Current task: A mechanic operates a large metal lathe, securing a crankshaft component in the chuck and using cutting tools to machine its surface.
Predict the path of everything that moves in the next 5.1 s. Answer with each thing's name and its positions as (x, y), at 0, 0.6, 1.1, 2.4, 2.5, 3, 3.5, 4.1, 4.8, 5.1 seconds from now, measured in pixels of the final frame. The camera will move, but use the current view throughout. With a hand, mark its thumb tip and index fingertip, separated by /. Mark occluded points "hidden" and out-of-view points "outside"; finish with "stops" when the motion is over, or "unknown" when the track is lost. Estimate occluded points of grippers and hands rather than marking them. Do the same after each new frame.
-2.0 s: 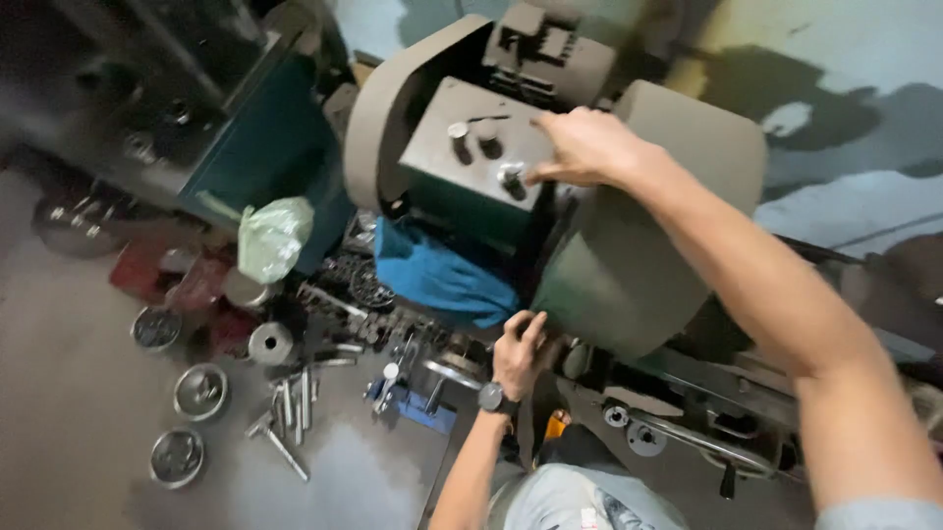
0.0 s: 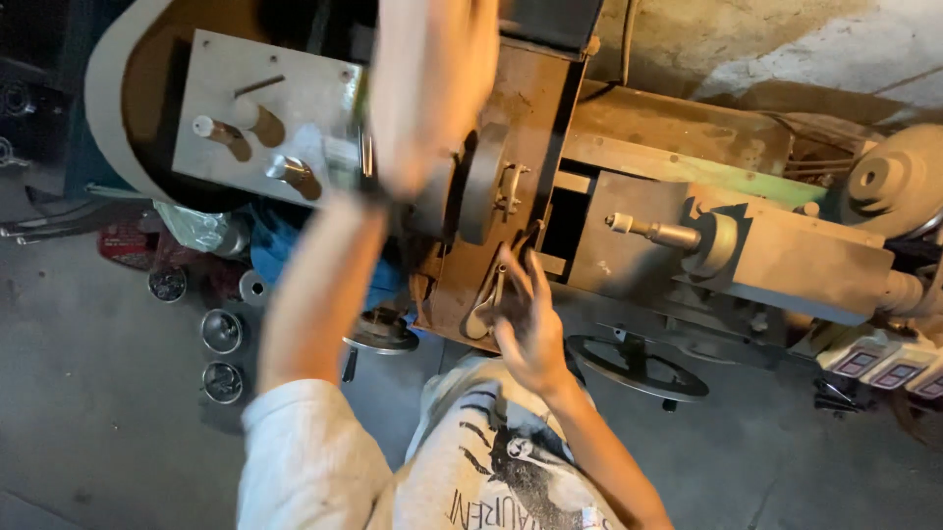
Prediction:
steel connecting rod: hidden (402, 365) (419, 381) (523, 334) (523, 329) (543, 311) (545, 316) (551, 314) (540, 320) (538, 325)
left hand: (456, 25)/outside (414, 359)/(422, 352) (410, 330)/(410, 309) (520, 339)/(529, 349) (520, 335)/(530, 344) (536, 322)/(536, 301) (540, 329)/(540, 307) (545, 329)/(545, 308) (524, 321)/(543, 327) (522, 327)/(541, 331)
right hand: (502, 315)/(532, 252) (489, 200)/(527, 154) (423, 404)/(421, 409) (565, 270)/(568, 270) (565, 291)/(563, 280) (572, 305)/(568, 272) (589, 271)/(572, 265) (569, 270)/(567, 278) (567, 313)/(557, 277) (562, 317)/(550, 282)

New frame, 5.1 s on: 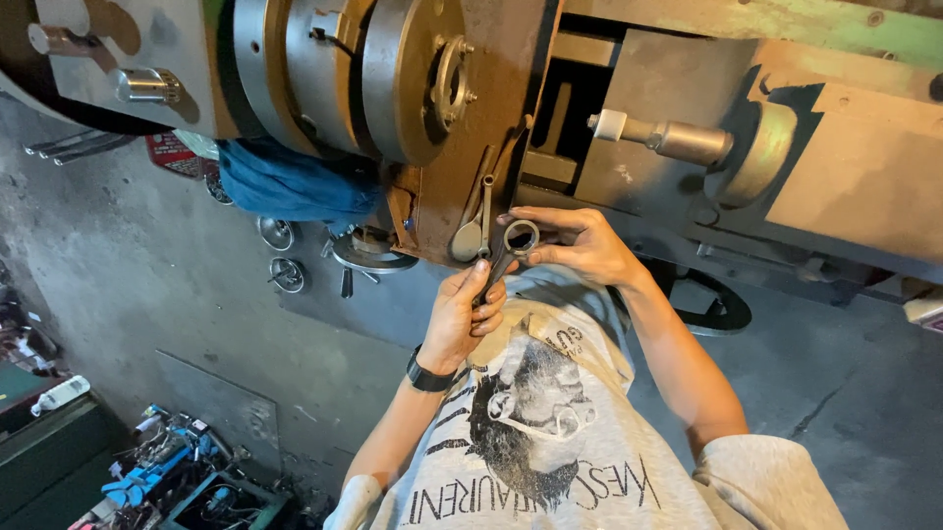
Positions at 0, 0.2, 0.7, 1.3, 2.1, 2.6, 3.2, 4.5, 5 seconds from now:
steel connecting rod: (501, 262) (499, 267) (488, 255) (366, 114) (419, 81) (421, 79) (429, 74) (421, 77) (473, 93)
left hand: (484, 263)/(509, 266) (485, 268)/(507, 273) (455, 280)/(480, 252) (382, 120)/(363, 102) (438, 85)/(438, 65) (441, 87)/(441, 50) (445, 80)/(441, 52) (441, 86)/(434, 56) (497, 76)/(504, 22)
right hand: (527, 254)/(515, 209) (527, 260)/(514, 214) (494, 241)/(496, 211) (539, 194)/(528, 194) (444, 132)/(475, 30) (436, 135)/(472, 23) (445, 134)/(477, 23) (446, 134)/(475, 32) (445, 141)/(476, 39)

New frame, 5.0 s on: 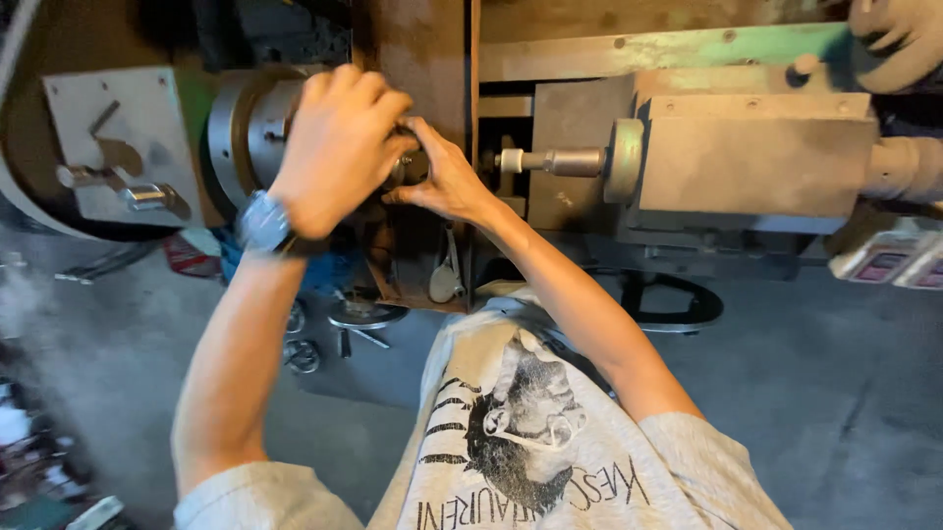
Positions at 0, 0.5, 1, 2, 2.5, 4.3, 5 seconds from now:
steel connecting rod: (395, 159) hidden hidden (375, 132) hidden (362, 158) (362, 158)
round lathe chuck with fixture: (287, 140) (287, 140) (287, 140) (287, 140) (287, 140) (322, 157) (334, 137)
small steel wrench: (454, 262) (454, 262) (454, 262) (454, 262) (454, 262) (456, 281) (399, 200)
left hand: (408, 143)/(401, 104) (411, 126)/(404, 105) (416, 129)/(404, 114) (407, 171)/(402, 160) (403, 184)/(399, 149) (256, 95)/(202, 65) (237, 93)/(219, 80)
right hand: (384, 199)/(393, 119) (391, 190)/(396, 138) (395, 191)/(402, 136) (406, 187)/(412, 117) (420, 179)/(418, 115) (438, 243)/(443, 217) (395, 226)/(387, 196)

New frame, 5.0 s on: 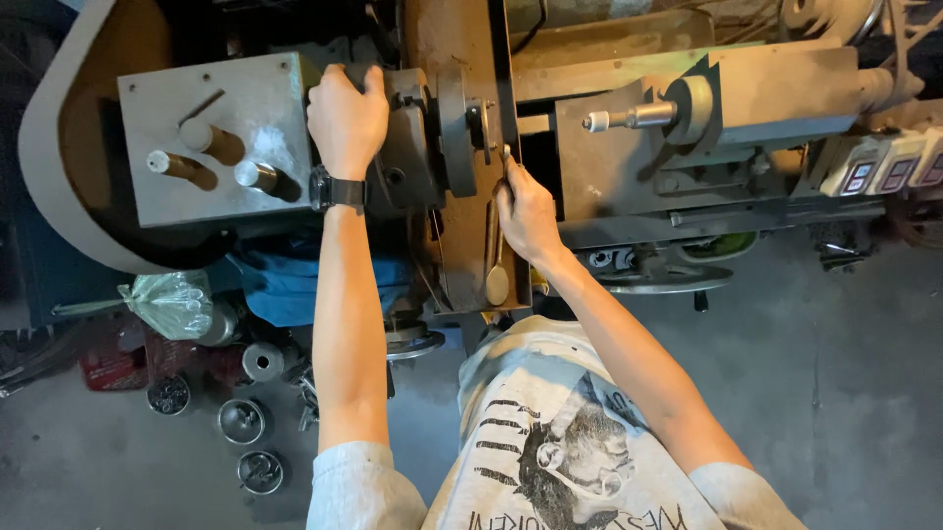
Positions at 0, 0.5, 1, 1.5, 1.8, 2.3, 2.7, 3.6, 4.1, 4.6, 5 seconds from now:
small steel wrench: (508, 162) (491, 149) (508, 162) (510, 153) (500, 160) (510, 153) (498, 165) (519, 176) (498, 166) (498, 168) (513, 171)
left hand: (372, 68)/(338, 68) (371, 69)/(339, 68) (371, 85)/(339, 74) (391, 191)/(350, 175) (400, 219)/(365, 204) (379, 101)/(334, 77) (373, 100)/(337, 84) (388, 183)/(344, 168) (376, 120)/(337, 97) (375, 131)/(336, 111) (387, 182)/(342, 165)
right hand: (502, 190)/(498, 159) (497, 181)/(492, 140) (506, 187)/(507, 148) (507, 176)/(504, 139) (504, 188)/(495, 161) (516, 187)/(507, 142) (495, 194)/(492, 162) (518, 206)/(514, 159) (498, 197)/(492, 156) (497, 199)/(494, 171) (514, 198)/(507, 157)

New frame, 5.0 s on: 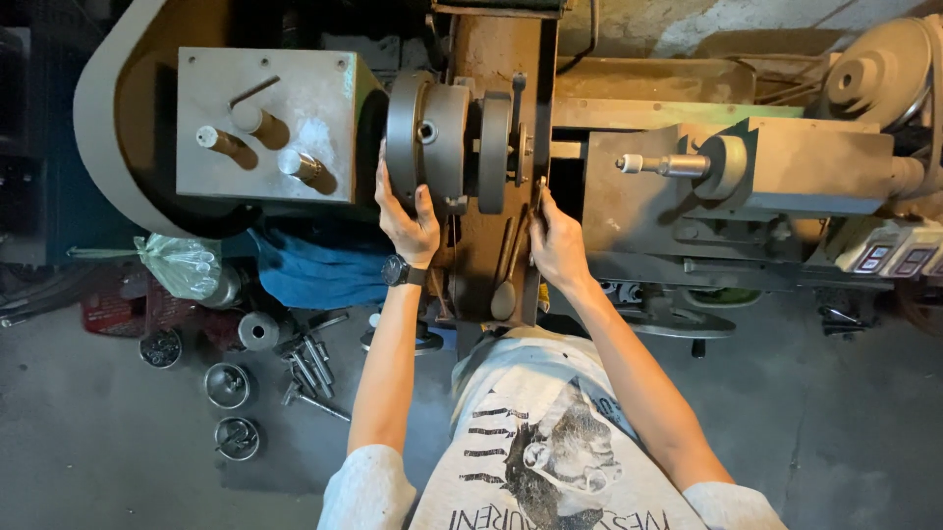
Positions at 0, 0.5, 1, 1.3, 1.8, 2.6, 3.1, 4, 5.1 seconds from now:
steel connecting rod: (517, 109) (517, 109) (517, 109) (517, 109) (517, 109) (517, 109) (517, 109) (517, 109) (593, 143)
round lathe chuck with fixture: (448, 144) (448, 147) (449, 144) (447, 141) (451, 141) (473, 133) (483, 134) (441, 147) (514, 115)
small steel wrench: (541, 194) (530, 182) (530, 178) (540, 212) (513, 246) (534, 253) (547, 257) stops
dark metal rod: hidden hidden hidden hidden hidden (597, 318) (605, 274) (602, 271) (526, 33)
left hand: (419, 185)/(378, 162) (424, 220)/(394, 204) (419, 139)/(381, 108) (417, 135)/(383, 106) (420, 135)/(386, 106) (435, 127)/(415, 115) (427, 163)/(422, 147) (429, 234)/(409, 222) (534, 167)/(550, 156)
right hand: (537, 219)/(537, 179) (524, 208)/(528, 169) (528, 202)/(528, 176) (539, 244)/(545, 217) (511, 233)/(519, 226) (605, 335)/(592, 326) (592, 289)/(590, 284) (592, 277)/(595, 280) (511, 30)/(529, 49)

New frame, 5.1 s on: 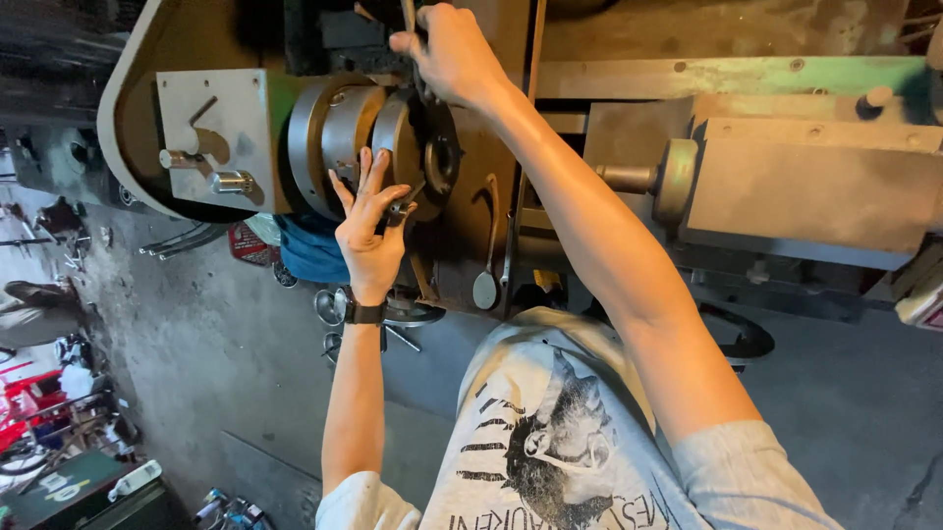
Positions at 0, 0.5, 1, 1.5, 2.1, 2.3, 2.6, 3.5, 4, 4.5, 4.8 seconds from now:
steel connecting rod: (413, 194) (416, 193) (425, 242) stops
dark metal rod: (411, 37) (413, 45) (539, 243) (535, 296) (535, 296) (542, 299) (537, 296) (506, 195) (394, 57) (441, 62) (503, 98)
left hand: (407, 197)/(408, 192) (406, 195)/(409, 190) (351, 70)/(335, 65) (324, 192)/(297, 178) (312, 108)/(299, 94) (346, 76)/(328, 74) (314, 174)/(285, 159) (313, 102)/(301, 98) (306, 123)/(293, 112) (306, 134)/(289, 124) (375, 235)/(349, 226)
right hand: (390, 37)/(418, 54) (392, 37)/(397, 1) (522, 245)/(520, 249) (523, 291)/(523, 298) (523, 291)/(524, 299) (529, 294)/(530, 301) (527, 294)/(529, 297) (518, 172)/(508, 182) (381, 42)/(398, 51) (478, 14)/(469, 12) (526, 67)/(518, 69)

